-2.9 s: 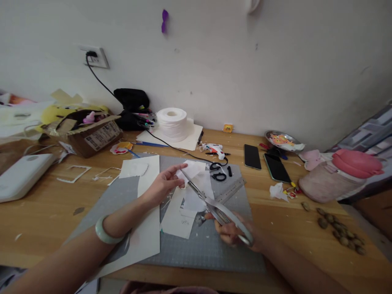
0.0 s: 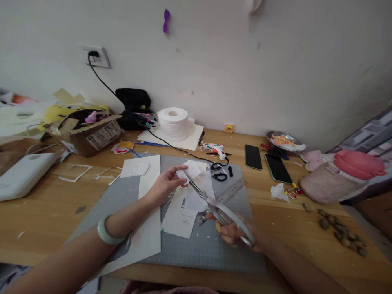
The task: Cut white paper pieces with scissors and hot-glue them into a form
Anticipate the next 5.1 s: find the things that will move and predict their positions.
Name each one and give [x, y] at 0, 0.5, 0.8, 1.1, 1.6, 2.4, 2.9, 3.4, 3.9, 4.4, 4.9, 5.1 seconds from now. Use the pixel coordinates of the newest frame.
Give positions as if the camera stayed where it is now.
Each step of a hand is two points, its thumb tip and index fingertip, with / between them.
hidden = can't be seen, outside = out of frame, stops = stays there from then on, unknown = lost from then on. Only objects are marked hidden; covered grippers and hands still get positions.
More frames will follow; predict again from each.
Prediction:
right hand: [225, 233]/[206, 219] [234, 219]/[210, 218] [232, 220]/[209, 218] [225, 228]/[208, 218] [224, 233]/[207, 218] [234, 219]/[209, 218] [225, 227]/[210, 219] [235, 219]/[212, 221] [233, 218]/[209, 217] [232, 219]/[209, 219] [225, 234]/[208, 218] [223, 233]/[207, 218]

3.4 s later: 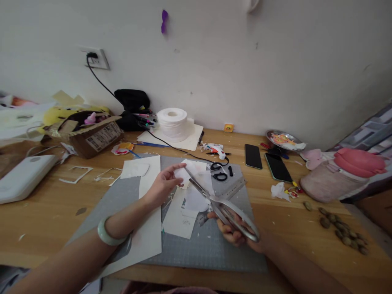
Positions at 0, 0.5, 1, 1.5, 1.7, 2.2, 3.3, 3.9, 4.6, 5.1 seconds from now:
right hand: [235, 219]/[212, 221] [234, 218]/[210, 217] [233, 219]/[210, 219] [226, 234]/[209, 218] [224, 233]/[208, 218] [233, 222]/[212, 221] [232, 220]/[213, 223] [229, 223]/[211, 221] [224, 234]/[208, 219] [236, 217]/[211, 217]

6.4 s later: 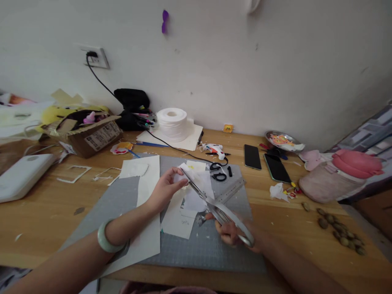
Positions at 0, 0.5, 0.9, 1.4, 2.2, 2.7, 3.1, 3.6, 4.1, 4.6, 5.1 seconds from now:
small thin white paper piece: [180, 176] [180, 175] [180, 175] [180, 176] [180, 176] [180, 176] [180, 178] [185, 189] [179, 188] [179, 183] [180, 178]
left hand: [187, 180]/[182, 176] [187, 178]/[182, 175] [187, 178]/[182, 174] [188, 179]/[184, 173] [187, 181]/[184, 174] [187, 180]/[183, 174] [176, 169]/[176, 168] [185, 174]/[191, 188] [190, 185]/[190, 188] [189, 179]/[183, 187] [188, 178]/[184, 184]
right hand: [220, 229]/[206, 220] [229, 222]/[208, 219] [233, 214]/[211, 218] [230, 219]/[210, 219] [226, 224]/[211, 221] [222, 233]/[208, 219] [231, 219]/[209, 218] [230, 219]/[209, 218] [228, 224]/[210, 221] [230, 215]/[210, 218] [230, 216]/[210, 218]

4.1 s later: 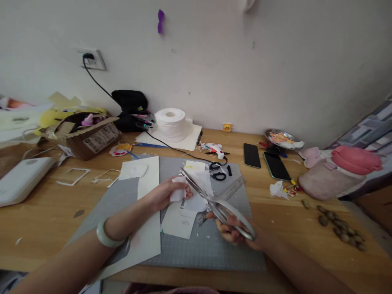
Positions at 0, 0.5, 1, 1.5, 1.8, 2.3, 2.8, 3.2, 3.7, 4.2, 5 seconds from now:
small thin white paper piece: [178, 189] [178, 183] [179, 178] [178, 179] [179, 182] [178, 181] [179, 182] [178, 182] [178, 184] [179, 182] [185, 183]
left hand: [189, 185]/[190, 188] [189, 179]/[183, 187] [187, 178]/[184, 184] [186, 176]/[182, 186] [187, 179]/[184, 189] [187, 179]/[184, 189] [188, 179]/[184, 191] [188, 179]/[184, 190] [185, 177]/[187, 186] [182, 174]/[188, 178] [185, 174]/[185, 180]
right hand: [228, 223]/[210, 220] [229, 214]/[210, 217] [229, 215]/[210, 218] [227, 217]/[208, 219] [227, 220]/[208, 220] [222, 228]/[208, 222] [221, 231]/[207, 220] [222, 233]/[206, 219] [237, 205]/[215, 217] [232, 196]/[218, 212] [227, 202]/[216, 215]

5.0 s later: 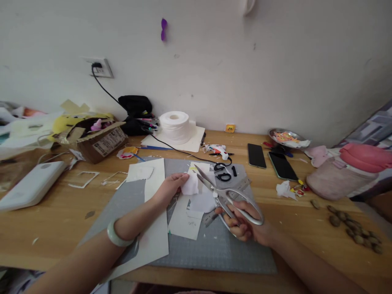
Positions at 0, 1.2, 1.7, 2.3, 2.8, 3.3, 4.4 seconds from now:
large silver scissors: [224, 198] [225, 195] [232, 191] stops
small thin white paper piece: [190, 184] [186, 178] [182, 173] [182, 176] [178, 174] [183, 178] [197, 197]
scalloped white paper cutout: hidden hidden [189, 185] [187, 184] [185, 183] [200, 183] [200, 201]
left hand: [190, 175]/[191, 181] [184, 169]/[183, 178] [177, 167]/[175, 171] [179, 169]/[176, 173] [172, 164]/[176, 165] [179, 168]/[179, 173] [198, 183]/[204, 187]
right hand: [233, 202]/[222, 215] [229, 210]/[229, 205] [237, 200]/[238, 189] [188, 190]/[186, 186] [196, 187]/[191, 185] [211, 188]/[206, 185] [208, 202]/[209, 204]

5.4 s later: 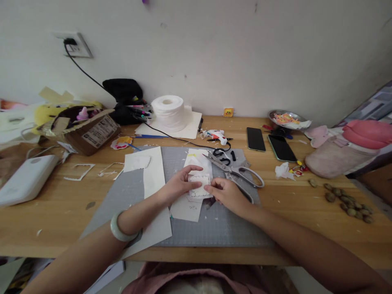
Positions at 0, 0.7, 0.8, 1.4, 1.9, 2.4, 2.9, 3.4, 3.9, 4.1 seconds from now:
small thin white paper piece: [198, 181] [206, 187] [206, 187] [203, 189] stops
scalloped white paper cutout: [200, 186] [206, 177] [207, 178] [204, 180] [203, 182] stops
left hand: [202, 183]/[202, 171] [203, 179]/[197, 186] [202, 176]/[197, 184] [202, 179]/[205, 178] [202, 179]/[200, 183] [202, 178]/[201, 181] [201, 176]/[203, 177] stops
right hand: [205, 187]/[212, 194] [211, 178]/[217, 185] [211, 178]/[218, 186] [208, 183]/[215, 189] [207, 185]/[214, 190] [207, 183]/[214, 189] [207, 184]/[215, 190] [207, 184]/[215, 190] [209, 180]/[216, 186] [209, 181]/[216, 187]

